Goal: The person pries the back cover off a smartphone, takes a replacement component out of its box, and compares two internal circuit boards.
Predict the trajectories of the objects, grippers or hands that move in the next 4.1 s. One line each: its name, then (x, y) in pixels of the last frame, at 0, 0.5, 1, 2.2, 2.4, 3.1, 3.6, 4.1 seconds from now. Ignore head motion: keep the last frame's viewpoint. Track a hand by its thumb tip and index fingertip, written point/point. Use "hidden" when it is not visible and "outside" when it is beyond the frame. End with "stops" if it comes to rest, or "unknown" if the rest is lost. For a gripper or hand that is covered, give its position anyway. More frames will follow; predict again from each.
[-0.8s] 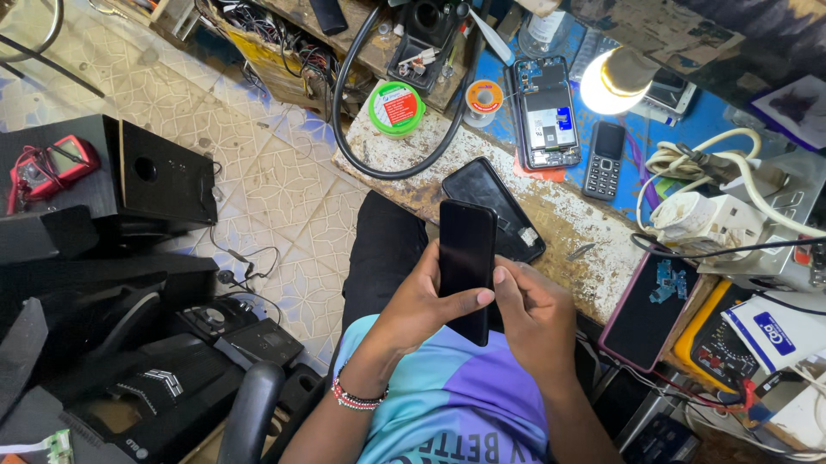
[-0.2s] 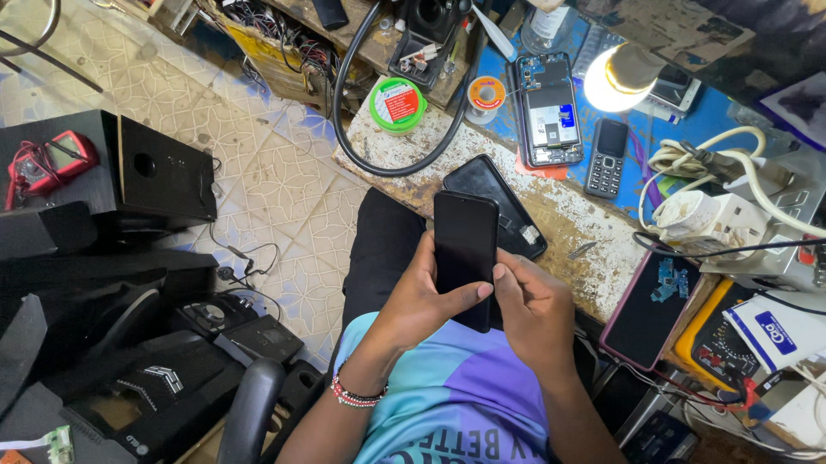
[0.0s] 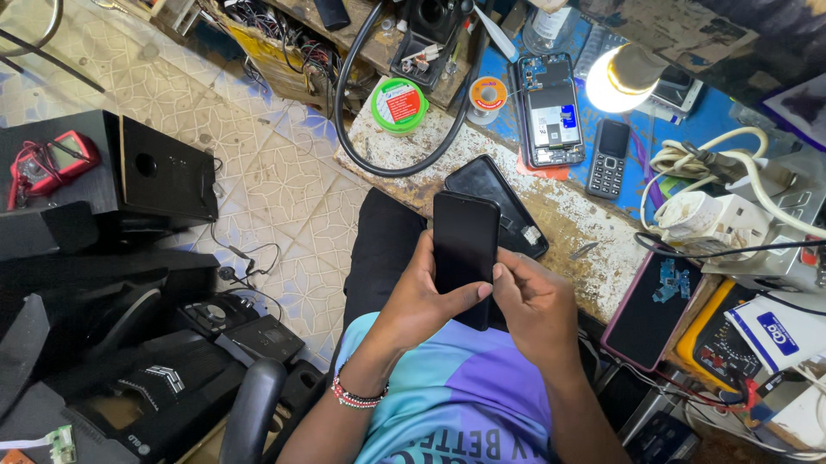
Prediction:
black smartphone body: (465, 260) (453, 254) (430, 246) (426, 238) (424, 248) (409, 252) (405, 259) (404, 262)
dark phone back cover: hidden hidden hidden (455, 240) (445, 233) (491, 231) (521, 222) (509, 218)
left hand: (487, 286)/(465, 235) (483, 271)/(455, 236) (463, 250)/(435, 229) (452, 248)/(436, 227) (432, 255)/(434, 215) (376, 228)/(439, 210) (373, 234)/(448, 216) (351, 227)/(446, 219)
right hand: (505, 272)/(488, 249) (487, 286)/(476, 269) (479, 299)/(464, 280) (479, 292)/(470, 262) (477, 293)/(468, 264) (536, 282)/(527, 262) (571, 254)/(562, 238) (495, 273)/(555, 215)

